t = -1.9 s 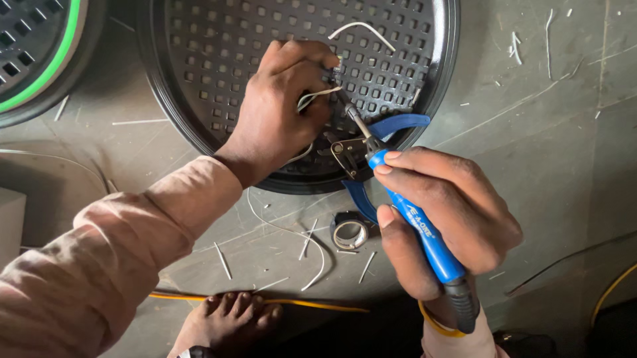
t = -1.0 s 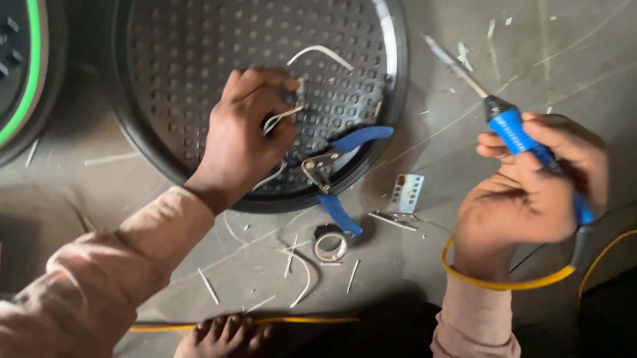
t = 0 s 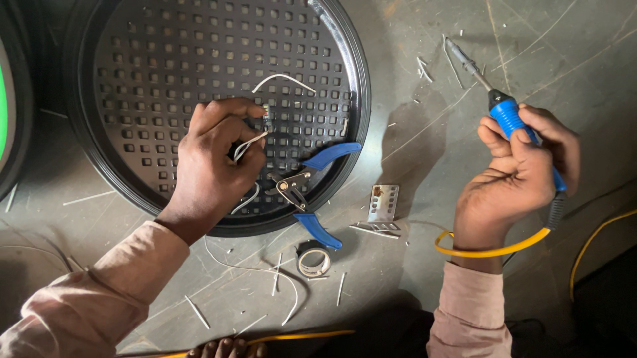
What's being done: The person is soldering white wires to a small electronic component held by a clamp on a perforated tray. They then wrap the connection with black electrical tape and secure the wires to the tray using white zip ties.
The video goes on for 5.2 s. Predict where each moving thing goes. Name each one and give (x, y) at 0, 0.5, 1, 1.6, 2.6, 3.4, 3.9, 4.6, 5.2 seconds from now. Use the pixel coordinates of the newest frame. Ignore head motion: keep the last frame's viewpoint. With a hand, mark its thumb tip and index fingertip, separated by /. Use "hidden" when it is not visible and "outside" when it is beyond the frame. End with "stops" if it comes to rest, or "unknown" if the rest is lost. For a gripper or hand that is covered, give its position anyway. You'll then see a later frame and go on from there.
blue soldering iron: (512, 120) (511, 119) (510, 120) (508, 120) (508, 121) (507, 133) (517, 151) (392, 231) (378, 219)
long white wire pair: (244, 147) (243, 146) (242, 147) (241, 147) (241, 149) (248, 169) (250, 174) (255, 190) (251, 184)
small metal connector component: (267, 115) (265, 114) (266, 116) (265, 115) (267, 116) (270, 143) (273, 150) (274, 167) (272, 163)
left hand: (254, 144)/(251, 144) (254, 145)/(250, 143) (253, 144)/(251, 142) (250, 146)/(245, 145) (252, 147)/(244, 146) (246, 172)/(249, 170) (252, 177)/(254, 176) (255, 192)/(262, 182) (252, 189)/(264, 176)
right hand: (526, 127)/(527, 116) (525, 129)/(526, 115) (524, 128)/(525, 116) (523, 132)/(526, 114) (535, 126)/(531, 112) (541, 140)/(518, 134) (544, 167)/(522, 158) (416, 236)/(401, 221) (402, 230)/(384, 215)

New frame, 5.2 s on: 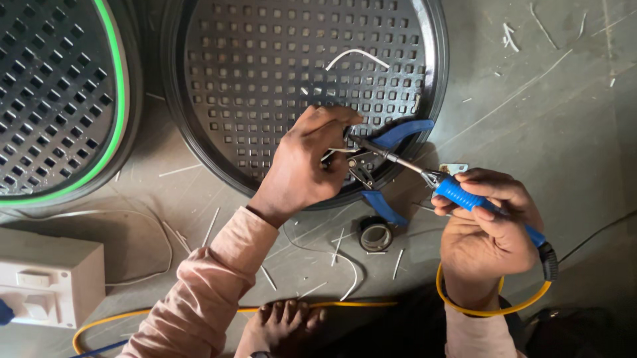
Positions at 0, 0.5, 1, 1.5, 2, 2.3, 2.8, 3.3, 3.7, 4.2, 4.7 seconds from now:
blue soldering iron: (460, 195) (459, 196) (448, 208) (436, 217) (437, 214) (438, 212) (438, 212) (472, 211) (515, 206) (563, 195) (566, 196)
left hand: (331, 157)/(343, 146) (330, 156)/(339, 149) (328, 155)/(333, 152) (326, 157)/(335, 148) (325, 157)/(347, 132) (326, 156)/(341, 143) (325, 155)/(346, 131) (324, 154)/(344, 133) (329, 148)/(344, 137) (333, 146)/(340, 140) (336, 149)/(354, 125)
right hand: (487, 209)/(468, 192) (488, 209)/(468, 193) (465, 225)/(460, 202) (449, 242)/(445, 208) (452, 234)/(445, 204) (453, 229)/(448, 202) (457, 235)/(446, 206) (496, 225)/(489, 205) (538, 226)/(532, 208) (574, 215)/(563, 202) (576, 218)/(563, 202)

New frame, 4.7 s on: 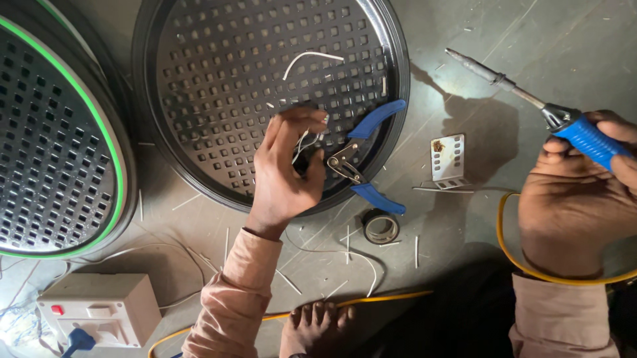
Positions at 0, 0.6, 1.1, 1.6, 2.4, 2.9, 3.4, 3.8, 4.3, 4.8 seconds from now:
blue soldering iron: (591, 141) (597, 143) (376, 121) (350, 103) stops
long white wire pair: (300, 149) (286, 148) (282, 166) (289, 175) (285, 161) (292, 160) (299, 161) stops
small metal connector component: (322, 125) (317, 120) (313, 135) (309, 144) (309, 139) stops
left hand: (310, 155)/(317, 129) (303, 148)/(292, 124) (292, 161)/(291, 151) (307, 172)/(302, 158) (293, 181)/(302, 162) (309, 173)/(300, 168) (302, 165)/(301, 156) (305, 160)/(297, 158) (302, 158)/(297, 154) (307, 156)/(299, 155)
right hand: (610, 165)/(588, 150) (624, 161)/(596, 144) (346, 153)/(334, 141) (340, 137)/(316, 129) (342, 143)/(318, 134) stops

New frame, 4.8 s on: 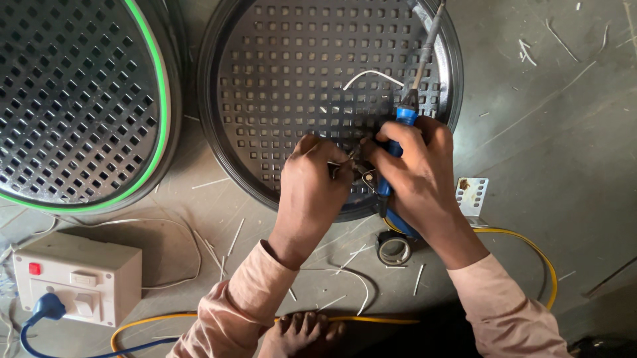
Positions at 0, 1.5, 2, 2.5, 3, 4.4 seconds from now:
blue soldering iron: (403, 125) outside outside outside outside outside
long white wire pair: (336, 165) (340, 157) (347, 157) stops
small metal connector component: (356, 151) (368, 140) (375, 141) (378, 140) stops
left hand: (345, 165)/(339, 162) (352, 157)/(347, 156) (357, 158)/(354, 155) stops
right hand: (382, 162)/(368, 147) outside outside outside outside outside

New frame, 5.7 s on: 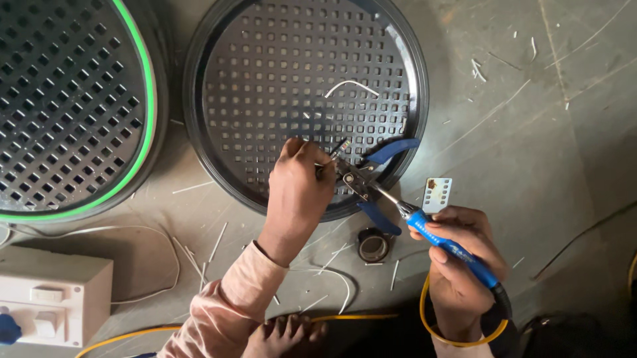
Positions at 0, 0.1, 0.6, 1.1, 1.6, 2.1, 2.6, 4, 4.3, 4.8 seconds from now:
blue soldering iron: (430, 230) (428, 228) (422, 224) (420, 225) (414, 232) (410, 236) (452, 224) (528, 135) (537, 141) (462, 238)
right hand: (433, 246)/(431, 225) (432, 243)/(430, 224) (423, 242)/(423, 220) (420, 246)/(421, 221) (406, 253)/(414, 226) (403, 255)/(409, 230) (444, 244)/(443, 243) (529, 150)/(539, 142) (560, 155)/(556, 147) (473, 265)/(480, 245)

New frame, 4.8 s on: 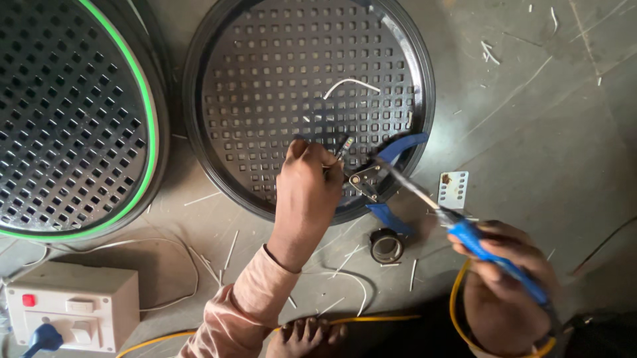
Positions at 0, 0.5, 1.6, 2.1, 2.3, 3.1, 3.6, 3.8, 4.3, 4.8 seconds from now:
blue soldering iron: (470, 237) (430, 227) (424, 230) (519, 218) (612, 172) (595, 106) stops
long white wire pair: (327, 166) (326, 164) (328, 165) (327, 168) (327, 161) (328, 162) (326, 160) (324, 160) (330, 179) (316, 244)
small metal connector component: (346, 145) (345, 142) (346, 143) (346, 148) (346, 139) (346, 139) (346, 140) (345, 140) (349, 170) (350, 211)
left hand: (333, 163)/(326, 165) (334, 162)/(325, 162) (337, 163)/(327, 164) (334, 166)/(327, 166) (332, 163)/(326, 164) (333, 160)/(326, 162) (332, 160)/(325, 160) (331, 160)/(324, 163) (337, 176)/(332, 165) (366, 353)/(391, 328)
right hand: (490, 264)/(496, 242) (439, 253)/(437, 238) (430, 250)/(432, 230) (544, 218)/(526, 200) (588, 196)/(595, 181) (563, 168)/(581, 149) (556, 166)/(570, 154) (532, 166)/(542, 156) (474, 218)/(478, 207) (391, 289)/(367, 269)

